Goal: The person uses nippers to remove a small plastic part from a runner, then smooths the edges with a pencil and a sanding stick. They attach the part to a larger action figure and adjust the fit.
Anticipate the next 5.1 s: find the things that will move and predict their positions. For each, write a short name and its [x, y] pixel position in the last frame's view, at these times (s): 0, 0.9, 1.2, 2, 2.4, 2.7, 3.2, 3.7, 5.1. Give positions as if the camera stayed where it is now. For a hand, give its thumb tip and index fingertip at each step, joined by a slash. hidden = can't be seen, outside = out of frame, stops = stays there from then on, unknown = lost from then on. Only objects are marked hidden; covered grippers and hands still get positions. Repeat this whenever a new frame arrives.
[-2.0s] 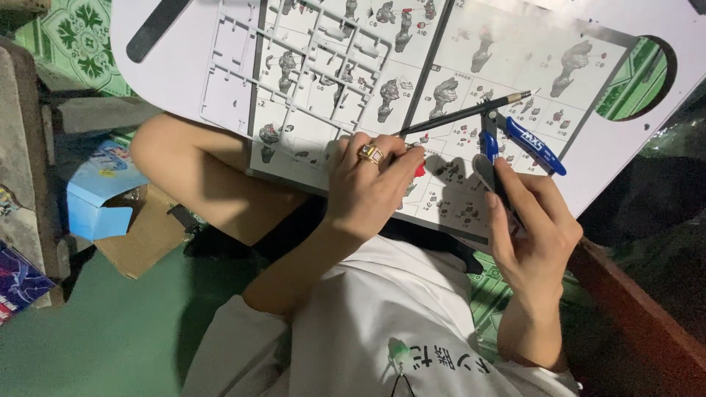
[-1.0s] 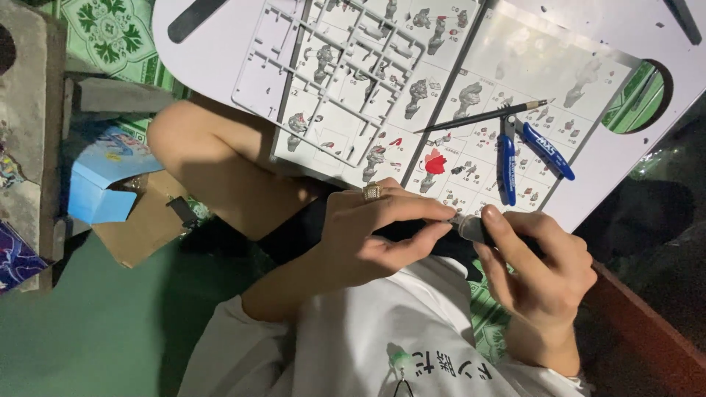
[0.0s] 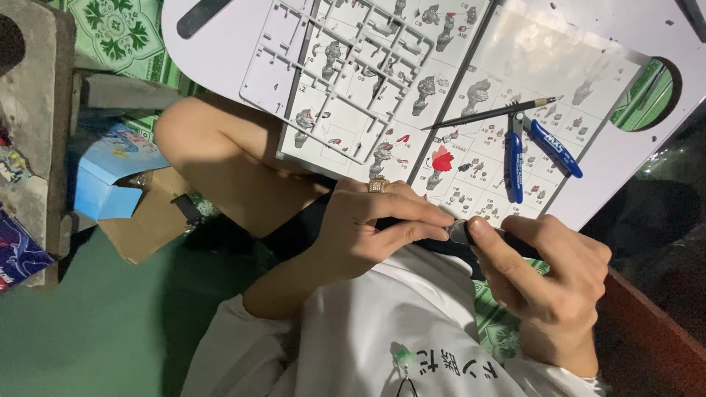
tiny gray plastic model part: [449, 229] [450, 227] [450, 230] [454, 234] [455, 234] [456, 234] [454, 233] [454, 227] [459, 240]
left hand: [442, 239]/[444, 223] [439, 237]/[443, 220] [439, 237]/[442, 223] [444, 241]/[445, 227] [447, 244]/[445, 229] [444, 236]/[442, 231] [443, 240]/[447, 227] [437, 234]/[442, 223] [450, 259]/[446, 238]
right hand: [478, 228]/[472, 222] [476, 227]/[470, 217] [482, 231]/[474, 223] [485, 240]/[479, 227] [487, 243]/[482, 230] [485, 241]/[480, 231] [489, 233]/[480, 228] [486, 231]/[474, 221] [484, 255]/[511, 221]

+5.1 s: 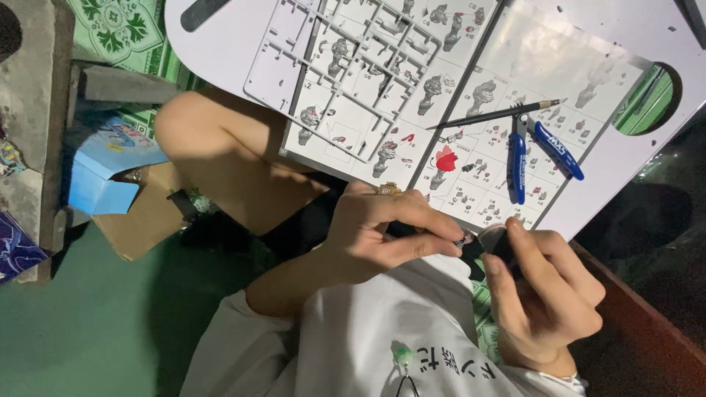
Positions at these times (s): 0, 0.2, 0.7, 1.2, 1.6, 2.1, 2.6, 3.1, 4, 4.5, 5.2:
dark gray sanding stick: [505, 251] [504, 253] [556, 86] [553, 106] stops
dark gray sanding stick: [204, 10] [204, 10] [204, 10] [204, 10] [123, 19] [371, 221] [457, 233] [454, 216] [489, 240] [549, 232] [558, 225]
tiny gray plastic model part: [464, 239] [459, 237] [367, 192] [285, 196] [239, 233] [329, 207] [408, 218] [430, 200] [443, 205] [444, 212] hidden
left hand: [454, 258]/[452, 237] [451, 253]/[447, 233] [367, 201]/[363, 192] [286, 207]/[276, 195] [241, 240]/[230, 234] [326, 209]/[314, 198] [405, 222]/[397, 222] [421, 207]/[413, 200] [433, 204]/[436, 199] [439, 226]/[433, 219] [430, 171]/[447, 159]
right hand: [486, 254]/[513, 220] [486, 256]/[512, 225] [552, 99]/[550, 53] [253, 31]/outside [165, 21]/[101, 2] [397, 216]/[363, 196] [460, 212]/[429, 195] [460, 214]/[457, 192] [481, 212]/[462, 186] [541, 213]/[569, 180] [533, 214]/[552, 174]

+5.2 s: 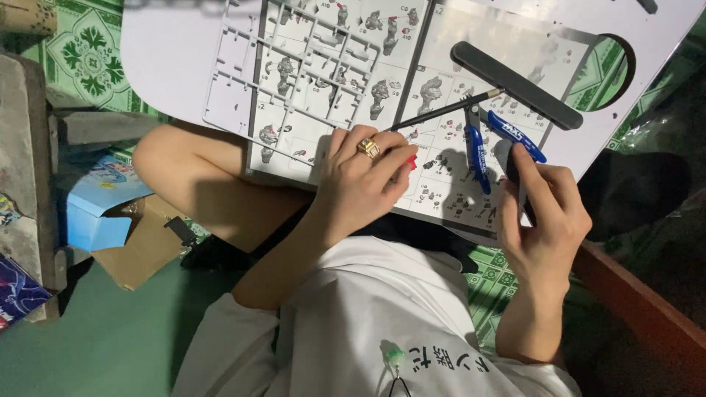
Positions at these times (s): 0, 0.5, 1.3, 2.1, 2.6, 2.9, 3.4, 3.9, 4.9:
dark gray sanding stick: [525, 198] [492, 208] [440, 229] [436, 170] [429, 171] stops
blue-handled nippers: [489, 133] [489, 133] [489, 133] [471, 127] [445, 130] stops
tiny gray plastic model part: hidden [417, 188] [401, 214] [348, 181] [347, 183] [350, 188] [377, 187] [382, 196] [387, 197]
left hand: [402, 161]/[415, 147] [415, 188]/[421, 181] [399, 213]/[400, 210] [354, 187]/[353, 175] [347, 190]/[346, 178] [351, 194]/[347, 180] [369, 197]/[371, 184] [380, 205]/[378, 198] [374, 203]/[379, 200]
right hand: [510, 191]/[519, 149] [485, 206]/[478, 179] [435, 228]/[417, 210] [447, 169]/[440, 147] [416, 143]/[401, 135] [413, 149]/[408, 150] [401, 196]/[412, 189] [400, 197]/[407, 196] [400, 198]/[401, 201]

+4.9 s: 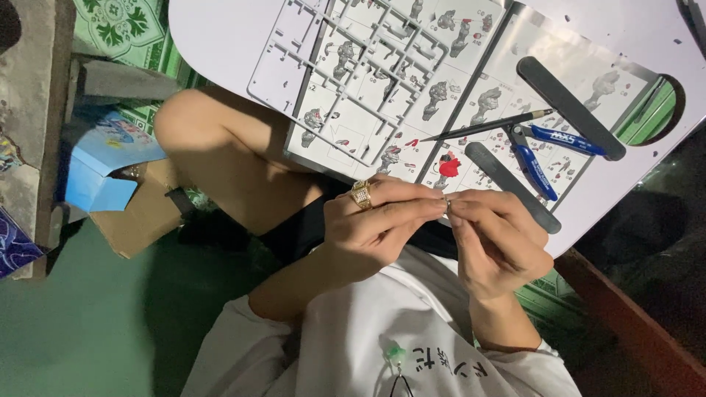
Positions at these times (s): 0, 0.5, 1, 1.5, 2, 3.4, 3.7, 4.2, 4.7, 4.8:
tiny gray plastic model part: [449, 205] [443, 206] [447, 211] [446, 221] [448, 227] [443, 221] [445, 225] [428, 205] [414, 188] [413, 185]
tiny gray plastic model part: [446, 203] [440, 204] [446, 208] [442, 221] [446, 227] hidden hidden hidden hidden hidden
left hand: [434, 208]/[445, 207] [429, 205]/[439, 202] [441, 216]/[443, 208] [439, 226]/[437, 225] [440, 232]/[440, 227] [434, 218]/[442, 214] [428, 220]/[444, 219] [430, 221]/[447, 225] [416, 194]/[416, 185] [414, 189]/[415, 181]
right hand: [454, 206]/[454, 209] [445, 203]/[446, 205] [446, 214]/[453, 212] [451, 224]/[459, 226] [453, 232]/[459, 237] [437, 224]/[443, 213] [443, 226]/[444, 213] [442, 227]/[439, 222] [478, 177]/[474, 168] [479, 175]/[474, 166]

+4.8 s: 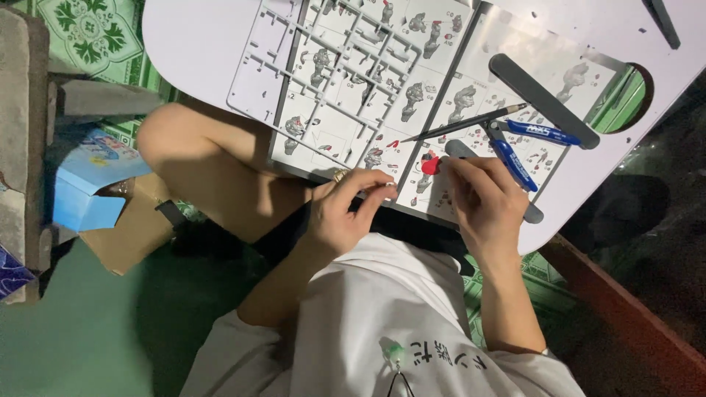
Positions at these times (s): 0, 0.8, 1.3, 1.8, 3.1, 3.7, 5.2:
blue-handled nippers: [515, 141] [514, 137] [543, 139] [505, 143] stops
black pencil: [464, 124] [464, 124] [472, 99] [462, 103] stops
tiny gray plastic model part: [390, 184] hidden hidden hidden [452, 227] [453, 235] [458, 243]
left hand: [392, 187]/[392, 180] [395, 166]/[406, 161] [411, 155]/[425, 146] [431, 158]/[430, 148] [443, 231]/[443, 220] [445, 243]/[441, 235] [444, 252]/[442, 244]
right hand: [455, 170]/[449, 162] [480, 151]/[482, 144] [450, 132]/[444, 125] [447, 136]/[437, 127] [460, 231]/[470, 239] [458, 241]/[469, 250] [457, 249]/[474, 253]

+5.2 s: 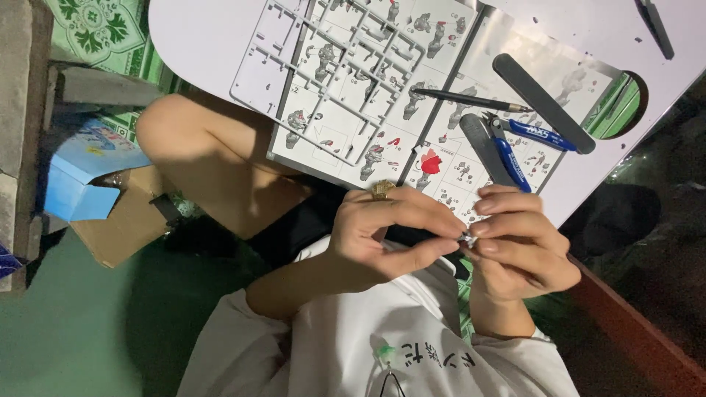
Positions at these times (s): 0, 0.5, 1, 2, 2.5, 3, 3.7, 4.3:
tiny gray plastic model part: [467, 237] [466, 237] [459, 231] [449, 231] [455, 252] [454, 243] [458, 231] [455, 227]
left hand: [454, 244]/[455, 236] [455, 243]/[459, 247] [448, 234]/[454, 236] [443, 233]/[444, 223] [447, 249]/[452, 240] [448, 238]/[454, 237] [442, 231]/[452, 233] [448, 235]/[446, 234]
right hand: [463, 244]/[479, 249] [463, 243]/[474, 241] [455, 239]/[469, 234] [452, 239]/[459, 231] [465, 249]/[467, 241] [463, 240]/[464, 233] [459, 237]/[470, 225] [458, 226]/[466, 221]

